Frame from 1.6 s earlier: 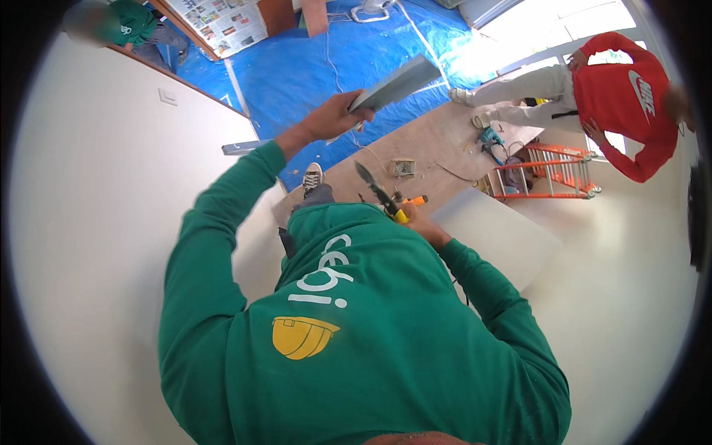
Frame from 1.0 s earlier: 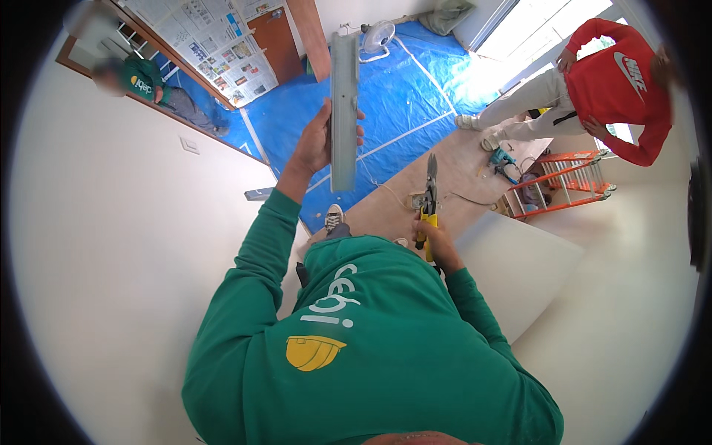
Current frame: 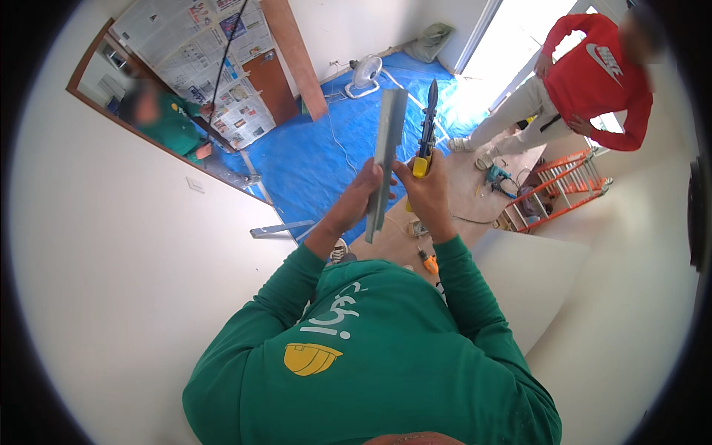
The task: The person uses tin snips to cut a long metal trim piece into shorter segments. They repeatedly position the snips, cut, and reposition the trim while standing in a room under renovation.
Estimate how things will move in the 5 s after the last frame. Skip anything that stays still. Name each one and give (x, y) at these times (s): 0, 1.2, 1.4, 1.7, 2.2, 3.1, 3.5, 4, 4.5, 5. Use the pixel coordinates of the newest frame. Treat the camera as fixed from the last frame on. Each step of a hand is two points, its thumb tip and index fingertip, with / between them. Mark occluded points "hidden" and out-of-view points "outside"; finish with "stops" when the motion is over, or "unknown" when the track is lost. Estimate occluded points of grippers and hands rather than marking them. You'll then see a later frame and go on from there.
gray metal trim channel: (385, 161) (413, 203) (423, 199) (407, 197) (440, 221) (445, 215) (453, 217) (443, 234) (411, 253) (413, 267)
yellow-handled tin snips: (426, 145) (434, 187) (445, 191) (471, 197) (453, 219) (463, 213) (470, 217) (456, 232) (435, 254) (461, 254)
left hand: (374, 164)/(393, 159) (419, 200)/(420, 198) (424, 197)/(424, 201) (407, 189)/(408, 194) (430, 217)/(436, 218) (438, 237)/(439, 239) (446, 250)/(444, 245) (435, 250)/(426, 238) (409, 250)/(412, 251) (406, 257)/(409, 260)
right hand: (397, 164)/(415, 159) (422, 203)/(440, 186) (434, 205)/(448, 190) (451, 214)/(460, 212) (439, 237)/(449, 222) (448, 232)/(448, 219) (456, 235)/(459, 221) (449, 247)/(452, 233) (440, 272)/(442, 250) (461, 275)/(464, 261)

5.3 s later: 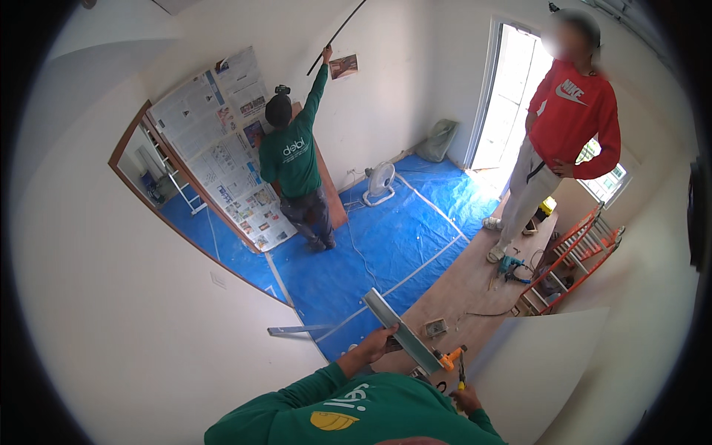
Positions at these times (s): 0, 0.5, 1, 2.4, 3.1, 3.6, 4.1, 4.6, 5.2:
gray metal trim channel: (403, 333) (382, 333) (387, 328) (348, 312) (353, 275) (357, 268) (360, 253) (372, 264) (385, 276)
yellow-handled tin snips: (462, 378) hidden hidden (444, 388) (451, 360) (461, 318) (394, 310) (395, 306) (406, 304)
left hand: (396, 324)/(402, 328) (374, 322)/(382, 328) (383, 321)/(390, 325) (345, 305)/(344, 302) (334, 257)/(354, 257) (339, 243)/(365, 248) (354, 229)/(364, 233) (367, 236)/(379, 246) (381, 247)/(394, 253)
right hand: (450, 393)/(454, 394) (437, 398)/(441, 401) (435, 395)/(440, 397) (432, 399)/(437, 401) (451, 374)/(435, 366) (458, 348)/(451, 331) (389, 350)/(385, 335) (392, 350)/(385, 333) (398, 346)/(391, 330)

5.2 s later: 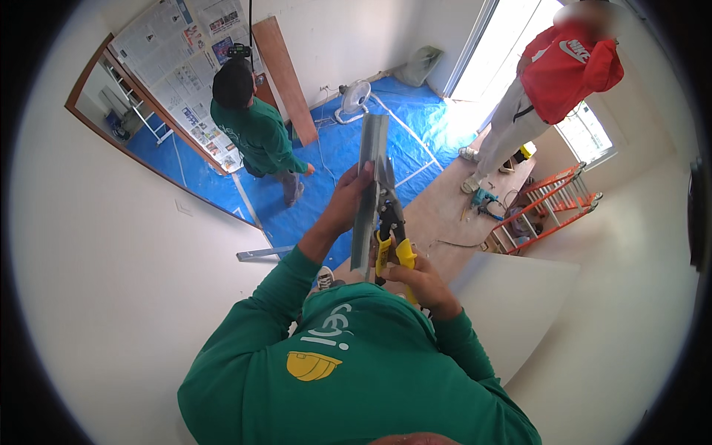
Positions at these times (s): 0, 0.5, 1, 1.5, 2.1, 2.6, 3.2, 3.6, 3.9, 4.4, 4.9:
gray metal trim channel: (368, 194) (361, 188) (366, 189) (374, 198) (373, 201) (371, 194) (357, 205) (342, 181) (361, 190) (369, 194) (378, 202)
yellow-handled tin snips: (393, 226) (383, 239) (387, 232) (391, 243) (393, 240) (395, 245) (407, 249) (400, 246) (391, 243) (393, 233) (396, 238)
left hand: (366, 160)/(380, 169) (358, 156)/(370, 169) (365, 158)/(376, 169) (376, 166)/(382, 182) (372, 171)/(381, 185) (371, 166)/(377, 183) (365, 184)/(367, 195) (336, 152)/(350, 164) (353, 155)/(366, 170) (367, 167)/(380, 180) (376, 172)/(389, 188)
right hand: (385, 273)/(375, 255) (384, 285)/(374, 264) (385, 275)/(376, 264) (375, 280)/(376, 271) (386, 275)/(382, 264) (381, 280)/(387, 273) (413, 294)/(405, 273) (404, 291)/(389, 269) (393, 285)/(379, 266) (392, 275)/(382, 259) (383, 274)/(380, 256)

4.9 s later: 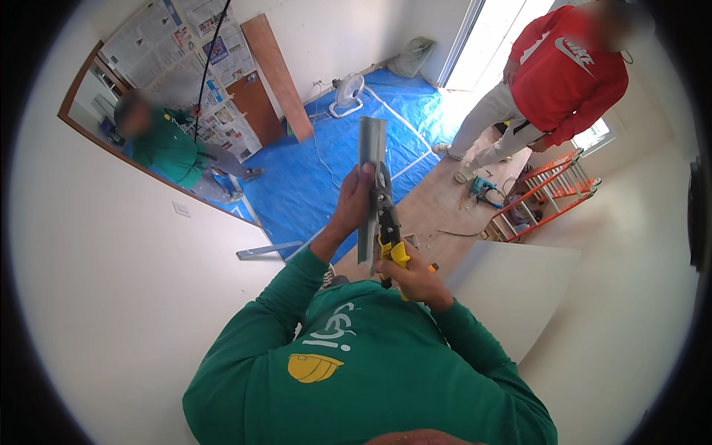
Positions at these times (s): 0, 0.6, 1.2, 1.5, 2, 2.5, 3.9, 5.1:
gray metal trim channel: (370, 192) (366, 200) (350, 202) (354, 201) (363, 206) (364, 212) (356, 184) (347, 180)
yellow-handled tin snips: (389, 228) (390, 227) (390, 228) (382, 230) (381, 235) (382, 240) (380, 240) (415, 221)
left hand: (367, 162)/(381, 178) (362, 165)/(378, 180) (351, 169)/(363, 183) (356, 168)/(367, 185) (365, 174)/(373, 187) (374, 181)/(380, 196) (346, 167)/(360, 174) (347, 181)/(348, 172)
right hand: (377, 264)/(374, 247) (387, 266)/(378, 252) (391, 263)/(387, 251) (388, 272)/(375, 251) (379, 275)/(367, 247) (377, 279)/(361, 256) (382, 279)/(365, 257) (405, 247)/(385, 240)

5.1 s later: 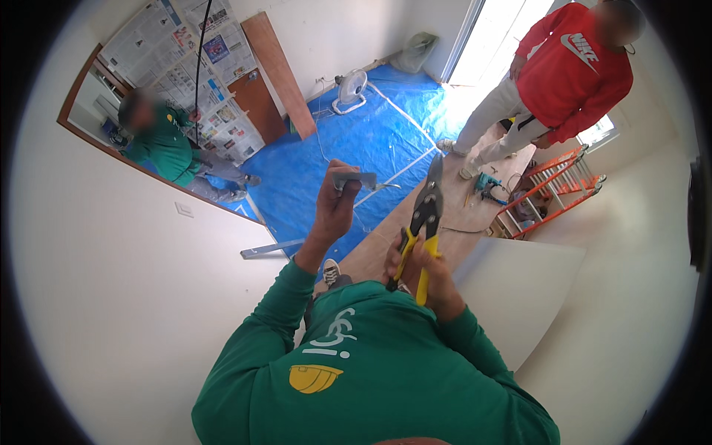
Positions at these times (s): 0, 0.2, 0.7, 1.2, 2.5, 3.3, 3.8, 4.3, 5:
gray metal trim channel: (354, 180) (337, 172) (323, 179) (312, 176) (373, 204) (344, 192) (359, 192) (371, 204) (358, 213)
yellow-handled tin snips: (424, 222) (419, 217) (396, 238) (366, 247) (404, 231) (395, 238) (387, 228) (387, 231) (388, 238)
left hand: (354, 182)/(354, 172) (334, 168)/(342, 161) (308, 152)/(326, 158) (314, 164)/(324, 181) (373, 167)/(382, 180) (343, 150)/(348, 173) (356, 151)/(364, 170) (368, 157)/(383, 185) (359, 173)/(372, 193)
right hand: (414, 250)/(393, 242) (411, 251)/(403, 239) (398, 272)/(386, 258) (370, 285)/(358, 267) (395, 264)/(393, 253) (396, 280)/(384, 261) (384, 270)/(372, 253) (371, 261)/(372, 255) (389, 274)/(376, 260)

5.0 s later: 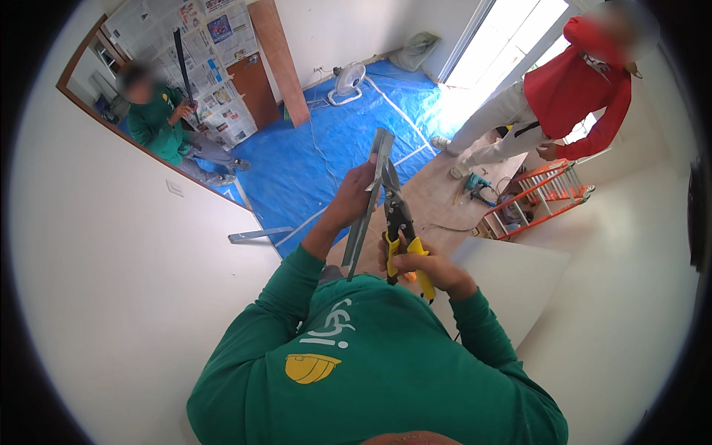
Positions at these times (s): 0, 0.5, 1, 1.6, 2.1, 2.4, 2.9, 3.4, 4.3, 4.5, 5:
gray metal trim channel: (368, 201) (360, 199) (340, 200) (338, 204) (346, 181) (353, 187) (353, 184) (364, 187) (357, 204) (337, 190) (350, 180)
yellow-handled tin snips: (399, 227) (421, 252) (421, 234) (420, 235) (384, 233) (385, 232) (390, 231) (385, 220) (394, 227) (394, 254) (383, 217)
left hand: (373, 161)/(382, 183) (367, 164)/(373, 185) (331, 162)/(348, 182) (326, 171)/(347, 182) (331, 141)/(349, 152) (339, 145)/(356, 159) (342, 142)/(354, 155) (354, 154)/(374, 168) (356, 164)/(366, 184) (340, 147)/(351, 164) (354, 143)/(357, 155)
right hand: (400, 262)/(385, 249) (439, 289)/(399, 277) (423, 277)/(399, 256) (414, 275)/(400, 256) (382, 276)/(374, 257) (383, 274)/(375, 255) (390, 273)/(380, 253) (378, 251)/(379, 243) (392, 266)/(381, 255) (399, 284)/(390, 272) (382, 254)/(372, 243)

